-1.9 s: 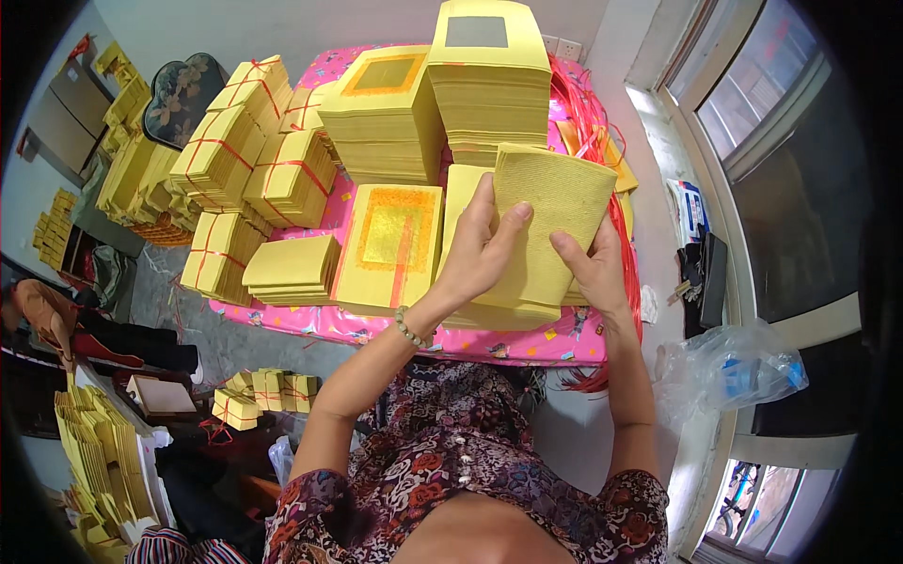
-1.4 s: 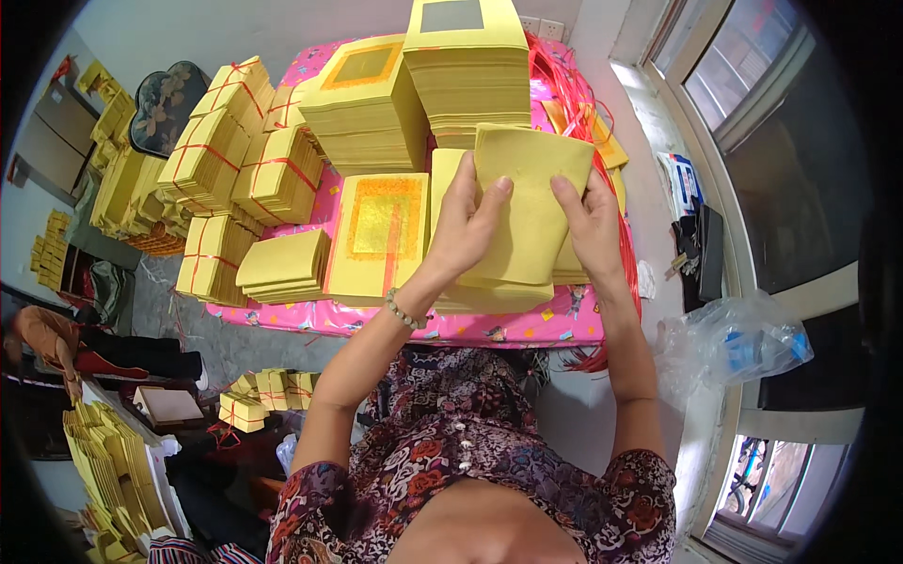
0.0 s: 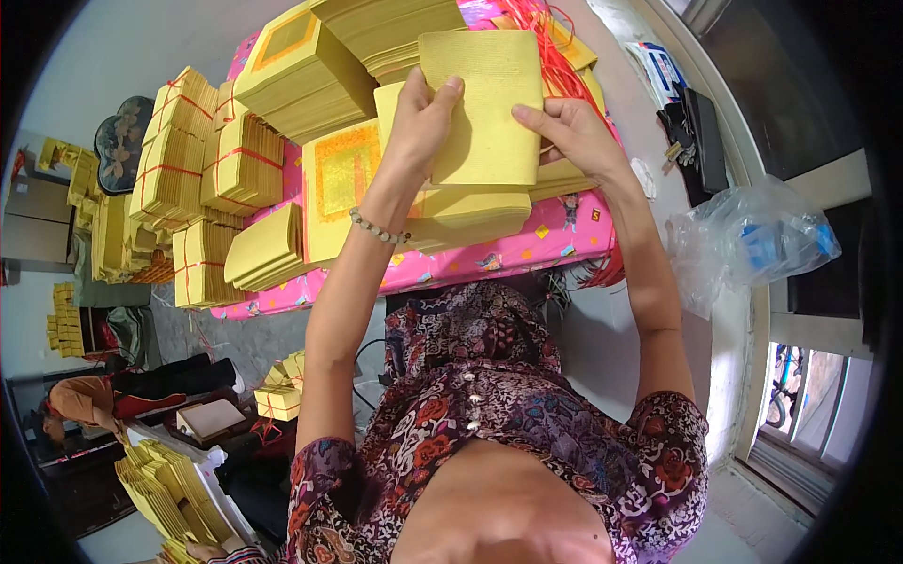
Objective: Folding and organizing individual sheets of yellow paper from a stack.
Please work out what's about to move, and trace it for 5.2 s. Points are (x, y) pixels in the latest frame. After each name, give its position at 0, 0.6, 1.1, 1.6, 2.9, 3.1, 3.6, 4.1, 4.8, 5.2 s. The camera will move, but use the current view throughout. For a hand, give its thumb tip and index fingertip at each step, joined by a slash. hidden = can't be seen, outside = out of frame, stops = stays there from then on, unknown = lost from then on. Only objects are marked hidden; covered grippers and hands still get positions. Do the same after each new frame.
yellow paper sheet with silver foil: (481, 107) (479, 97) (510, 113) (547, 111) (544, 156) (539, 161) (538, 162) (522, 147) stops
yellow paper sheet with silver foil: (391, 113) (391, 113) (391, 113) (391, 113) (391, 113) (391, 113) (391, 113) (391, 113) (436, 151) (436, 148)
left hand: (459, 77)/(459, 68) (452, 72)/(449, 66) (489, 80)/(483, 67) (552, 80)/(537, 74) (525, 141)/(527, 131) (528, 145)/(525, 134) (563, 128)/(563, 117) (425, 177)/(429, 160) (422, 220)/(414, 196) (415, 213)/(413, 194)
right hand: (516, 109)/(508, 121) (526, 148)/(516, 154) (553, 96)/(538, 97) (606, 81)/(597, 81) (553, 159)/(565, 148) (535, 175)/(553, 147) (531, 176)/(549, 143) (514, 165)/(516, 143) (477, 195)/(483, 192) (477, 192)/(483, 189)

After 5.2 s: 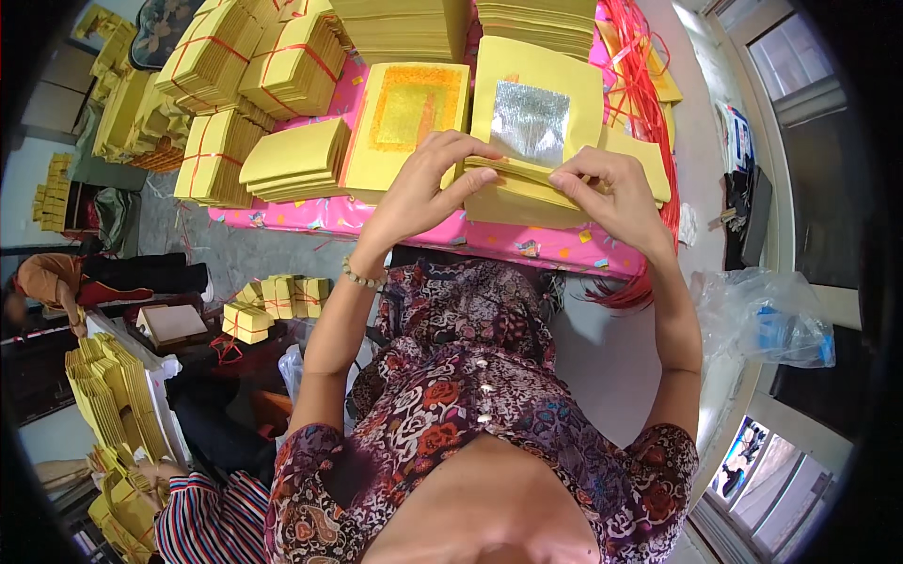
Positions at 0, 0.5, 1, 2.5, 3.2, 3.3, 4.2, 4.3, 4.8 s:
yellow paper sheet with silver foil: (529, 120) (535, 111) (557, 82) (553, 103) (584, 68) (582, 72) (579, 102) (580, 104) (560, 103)
left hand: (490, 175)/(492, 156) (500, 143)/(500, 123) (509, 93)/(515, 79) (520, 119)/(518, 111) (559, 98)/(550, 82) (558, 104)/(550, 88) (556, 78)/(547, 58) (556, 78)/(545, 60) (548, 68)/(543, 64)
right hand: (561, 179)/(563, 178) (582, 142)/(586, 138) (593, 127)/(592, 106) (572, 142)/(575, 112) (614, 95)/(599, 76) (610, 93)/(606, 74) (610, 95)/(606, 72) (610, 92)/(606, 71) (596, 79)/(581, 66)

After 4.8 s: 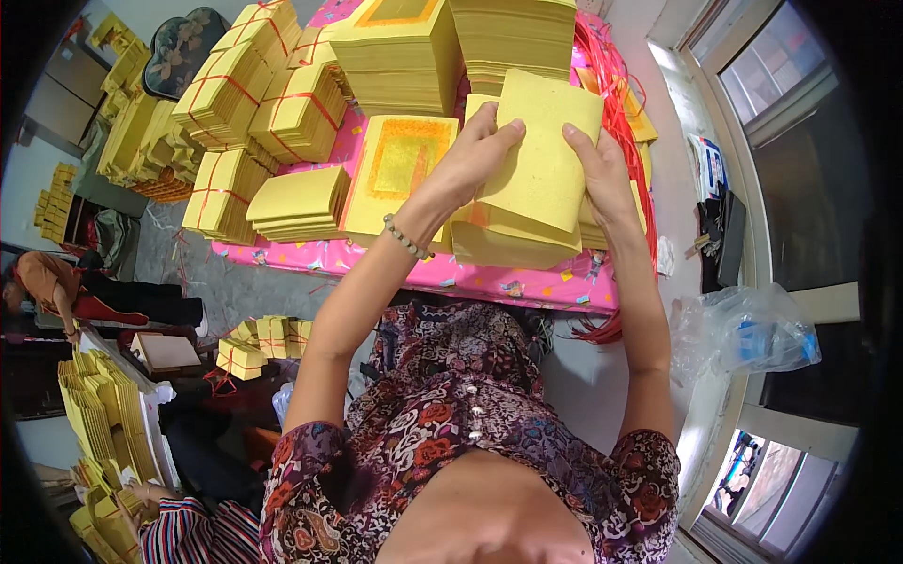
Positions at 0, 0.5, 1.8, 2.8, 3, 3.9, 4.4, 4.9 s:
yellow paper sheet with silver foil: (539, 151) (535, 168) (542, 143) (541, 130) (546, 130) (541, 119) (549, 121) (598, 148)
left hand: (525, 120)/(522, 116) (514, 134)/(515, 121) (524, 118)/(520, 102) (514, 122)/(511, 107) (515, 118)/(514, 102) (506, 109)/(504, 98) (512, 111)/(508, 95) (555, 114)/(553, 100)

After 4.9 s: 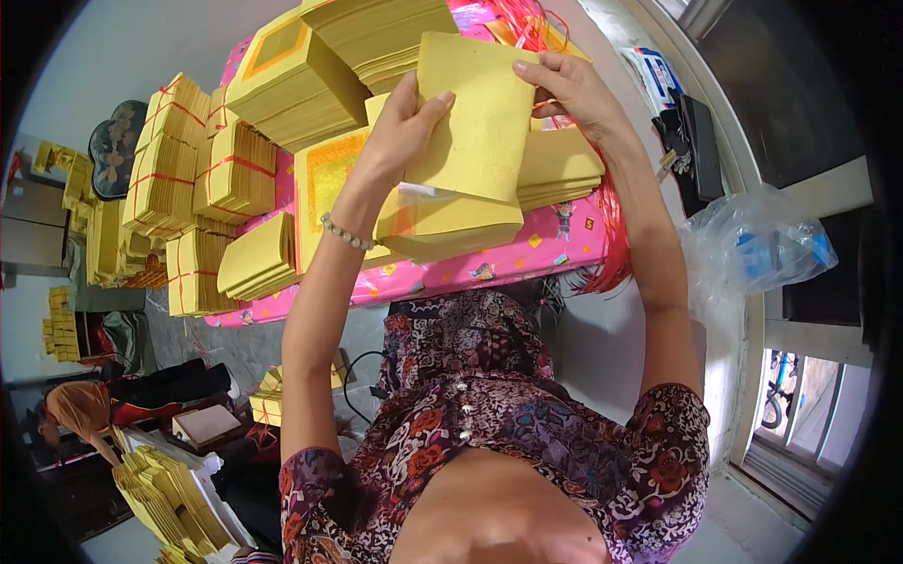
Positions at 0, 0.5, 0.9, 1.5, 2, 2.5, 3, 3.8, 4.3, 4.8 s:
yellow paper sheet with silver foil: (473, 117) (566, 130) (555, 151) (550, 162) (536, 161) (507, 159) stops
yellow paper sheet with silver foil: (423, 190) (423, 190) (423, 190) (423, 190) (423, 190) (423, 190) (405, 173) (403, 175) (399, 170) (414, 130)
left hand: (450, 88)/(448, 73) (546, 118)/(530, 97) (532, 140)/(527, 117) (525, 157)/(520, 134) (533, 138)/(536, 117) (449, 184)/(450, 165) (417, 245)/(405, 207) (408, 219)/(405, 217) (405, 214)/(398, 208) (392, 158)/(387, 149)
right hand: (517, 68)/(511, 76) (600, 126)/(598, 126) (583, 153)/(587, 157) (577, 166)/(591, 163) (517, 187)/(543, 156) (532, 157)/(545, 133) (478, 231)/(481, 207) (475, 208)/(483, 206) (477, 202)/(476, 189) (485, 130)/(484, 109)

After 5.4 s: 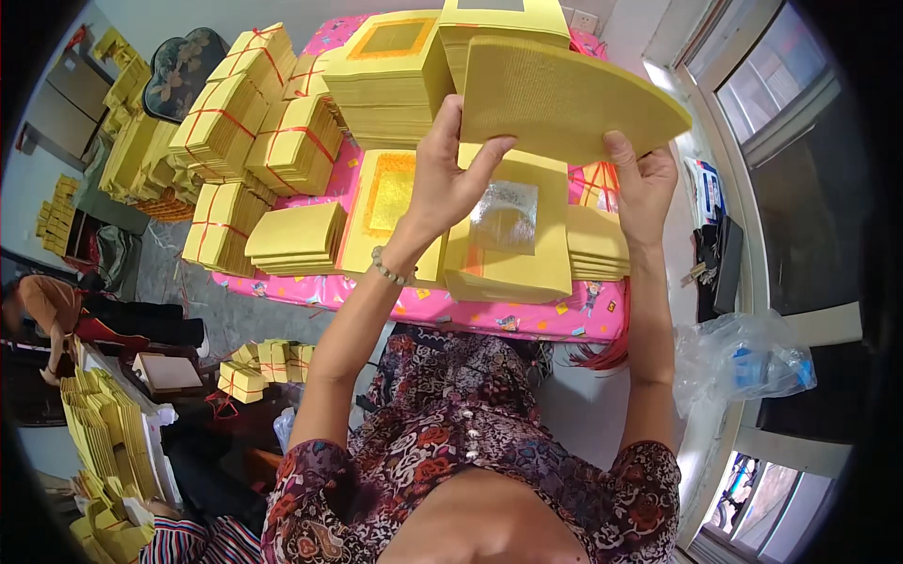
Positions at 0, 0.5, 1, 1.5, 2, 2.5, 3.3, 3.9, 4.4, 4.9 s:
yellow paper sheet with silver foil: (564, 102) (553, 139) (548, 139) (544, 142) (542, 181) (536, 194) (541, 191) (539, 172) (544, 167) (575, 162)
left hand: (510, 140)/(494, 113) (507, 162)/(492, 132) (504, 166)/(487, 136) (505, 164)/(485, 134) (503, 151)/(481, 108) (503, 158)/(503, 143) (522, 167)/(513, 139) (516, 172)/(502, 133) (539, 181)/(519, 114) (518, 159)/(502, 130)
right hand: (611, 137)/(614, 113) (575, 168)/(606, 127) (567, 178)/(602, 131) (568, 179)/(584, 148) (586, 175)/(589, 141) (581, 183)/(593, 148) (598, 166)/(573, 149) (597, 174)/(621, 148) (553, 194)/(562, 152) (583, 178)/(597, 151)

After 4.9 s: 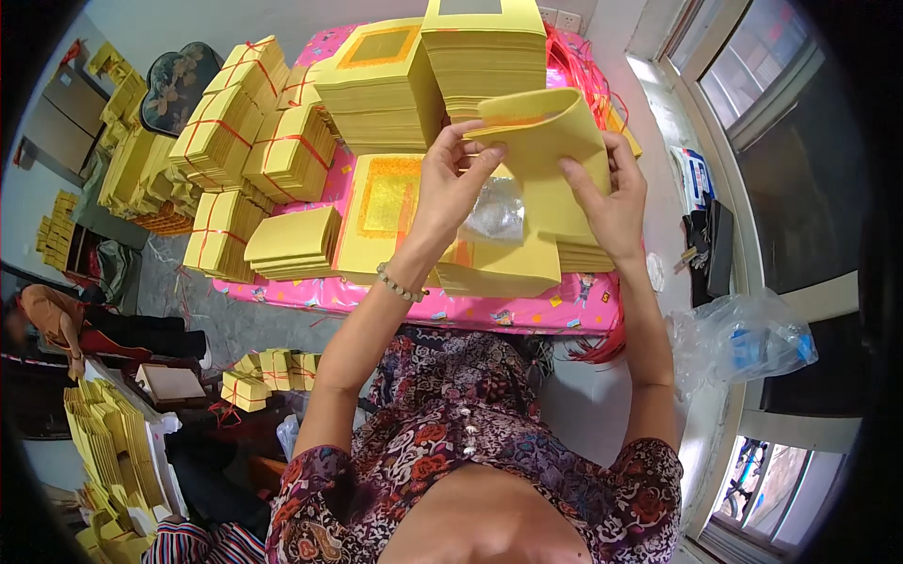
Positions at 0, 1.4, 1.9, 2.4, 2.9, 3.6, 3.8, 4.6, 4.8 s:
yellow paper sheet with silver foil: (557, 152) (552, 182) (542, 186) (536, 186) (541, 173) (520, 157) (531, 164) (530, 176) (532, 177)
left hand: (500, 151)/(484, 126) (502, 167)/(518, 164) (528, 202)/(524, 177) (531, 192)/(522, 163) (515, 165)/(502, 139) (494, 155)/(481, 140) (511, 169)/(500, 147) (514, 179)/(500, 152) (519, 184)/(508, 157)
right hand: (563, 165)/(575, 139) (586, 189)/(570, 162) (583, 184)/(557, 159) (560, 178)/(543, 154) (567, 157)/(553, 144) (541, 206)/(554, 151) (557, 184)/(573, 148) (566, 191)/(569, 144) (552, 181)/(556, 146)

